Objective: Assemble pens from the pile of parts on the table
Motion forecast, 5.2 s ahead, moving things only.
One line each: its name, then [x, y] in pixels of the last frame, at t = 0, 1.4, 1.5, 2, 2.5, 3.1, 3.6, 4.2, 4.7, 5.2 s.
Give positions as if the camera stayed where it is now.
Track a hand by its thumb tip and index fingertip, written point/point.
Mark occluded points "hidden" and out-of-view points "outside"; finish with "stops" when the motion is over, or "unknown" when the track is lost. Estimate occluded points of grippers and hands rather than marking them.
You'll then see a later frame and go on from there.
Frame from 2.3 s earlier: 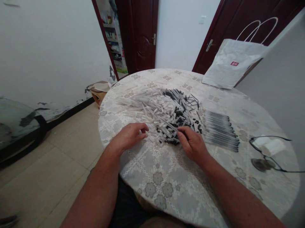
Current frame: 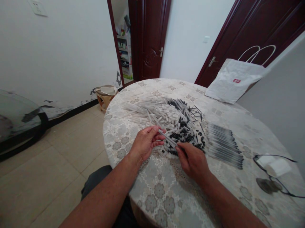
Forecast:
translucent pen with black refill: [169, 139] [216, 123] [215, 122] [215, 123] hidden hidden hidden hidden hidden hidden
thin black ink refill: hidden hidden hidden hidden [203, 127] [203, 127] [202, 128] [204, 127] [196, 129] [194, 129]
left hand: [159, 127]/[161, 130] [158, 146]/[161, 143] [157, 147]/[161, 144] [156, 146]/[160, 146] [159, 144]/[161, 145] [161, 138]/[163, 137] [161, 136]/[161, 135] [144, 128]/[146, 126] [146, 127]/[149, 121] [153, 121]/[154, 122]
right hand: [179, 150]/[176, 147] [225, 124]/[223, 125] [225, 124]/[222, 124] [221, 124]/[220, 125] [202, 140]/[200, 138] [201, 139]/[201, 142] [195, 137]/[196, 138] [210, 135]/[208, 132] [203, 138]/[201, 135] [201, 140]/[199, 136]

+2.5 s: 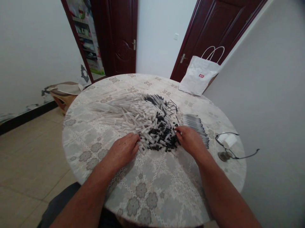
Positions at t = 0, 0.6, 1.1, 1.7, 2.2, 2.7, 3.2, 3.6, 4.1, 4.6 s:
thin black ink refill: [178, 120] [178, 120] [177, 121] [178, 121] [171, 123] [169, 124] [163, 132] [157, 134] [155, 133] [150, 140]
translucent pen barrel: hidden hidden hidden hidden hidden [125, 118] [125, 126] [130, 126] [133, 129] [143, 135]
left hand: [138, 145]/[140, 145] [139, 138]/[141, 136] [138, 136]/[139, 135] [119, 130]/[122, 128] [122, 128]/[125, 121] [129, 121]/[131, 122] [131, 127]/[130, 125] [135, 126]/[133, 127] [140, 128]/[138, 128] [151, 138]/[149, 137]
right hand: [178, 132]/[176, 131] [177, 132]/[178, 134] [172, 130]/[173, 131] [183, 127]/[182, 124] [178, 131]/[176, 128] [177, 133]/[174, 129] [172, 137]/[169, 136] [169, 139]/[166, 137] [169, 139]/[166, 138] [161, 148]/[157, 147]

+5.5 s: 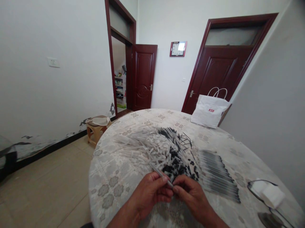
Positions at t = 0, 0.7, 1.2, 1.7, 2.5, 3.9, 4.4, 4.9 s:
translucent pen barrel: [162, 177] [146, 161] [142, 161] [142, 161] [145, 164] [159, 170] [160, 171] [160, 173]
left hand: [168, 177]/[168, 180] [150, 160]/[150, 163] [149, 159]/[149, 162] [150, 160]/[150, 163] [155, 163]/[153, 165] [166, 172]/[166, 171] [168, 174]/[168, 172] [170, 177]/[170, 175]
right hand: [174, 188]/[173, 192] [187, 176]/[184, 175] [180, 189]/[179, 187] [174, 193]/[176, 195] [174, 193]/[175, 195] [175, 180]/[175, 177] [176, 181]/[175, 178] [177, 179]/[176, 186]

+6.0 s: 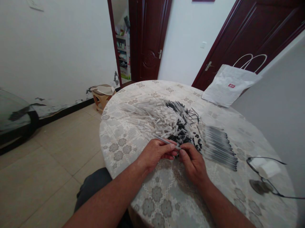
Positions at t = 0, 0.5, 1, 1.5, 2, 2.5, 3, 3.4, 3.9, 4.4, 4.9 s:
translucent pen barrel: [166, 142] [166, 142] [166, 142] [166, 141] [169, 140] [167, 140] [181, 133] [179, 134] [168, 141] stops
translucent pen cap: hidden hidden hidden hidden hidden hidden [158, 149] [159, 151] [154, 130] [156, 132] [158, 132]
left hand: [177, 146]/[177, 145] [176, 146]/[177, 145] [177, 145]/[177, 145] [176, 146]/[176, 145] [170, 139]/[169, 139] [170, 140]/[170, 140] [155, 151]/[160, 150] [158, 155]/[158, 155] [156, 131]/[156, 129] [156, 130]/[157, 129] [159, 130]/[159, 129]
right hand: [181, 152]/[179, 152] [181, 153]/[180, 151] [182, 153]/[180, 152] [181, 152]/[179, 151] [186, 151]/[184, 159] [180, 151]/[177, 150] [189, 147]/[186, 143] [188, 147]/[185, 144] [182, 152]/[179, 150] [180, 153]/[177, 149] [179, 155]/[175, 149]

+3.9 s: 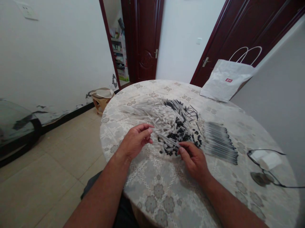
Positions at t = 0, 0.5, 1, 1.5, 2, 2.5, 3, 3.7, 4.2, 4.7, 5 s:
translucent pen barrel: [167, 139] [166, 139] [165, 139] [167, 141] [170, 142] [182, 140] [210, 122] hidden hidden hidden hidden
translucent pen cap: [152, 129] [154, 131] [156, 131] [156, 132] [165, 138] hidden hidden hidden hidden hidden hidden
left hand: [154, 130]/[154, 129] [154, 130]/[155, 128] [157, 129]/[157, 128] [158, 131]/[159, 130] [166, 137]/[165, 136] [170, 142]/[169, 143] [166, 138]/[166, 140] [153, 138]/[154, 136] [152, 143]/[156, 140] [152, 143]/[155, 143] [153, 139]/[156, 138]
right hand: [181, 149]/[178, 147] [179, 150]/[176, 146] [178, 153]/[174, 147] [178, 149]/[177, 151] [176, 149]/[172, 147] [192, 144]/[190, 143] [218, 124]/[216, 124] [205, 135]/[203, 135] [193, 141]/[191, 140] [189, 143]/[187, 142] [188, 143]/[186, 142]

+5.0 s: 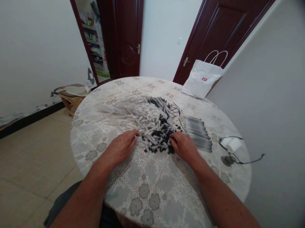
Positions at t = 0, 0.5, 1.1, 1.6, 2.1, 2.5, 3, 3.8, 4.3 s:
translucent pen barrel: hidden hidden hidden hidden [139, 134] [135, 129] [128, 126] [132, 128] [133, 129]
left hand: [136, 139]/[140, 138] [138, 137]/[140, 136] [137, 142]/[139, 141] [136, 140]/[137, 140] [143, 137]/[144, 135] [143, 129]/[143, 132] [136, 125]/[137, 128] [134, 125]/[132, 128] [134, 125]/[133, 128]
right hand: [171, 139]/[170, 138] [179, 129]/[177, 127] [175, 122]/[176, 123] [175, 123]/[177, 123] [173, 127]/[173, 128] [168, 124]/[168, 126] [176, 122]/[177, 122] [166, 144]/[165, 145] [166, 145]/[165, 145]

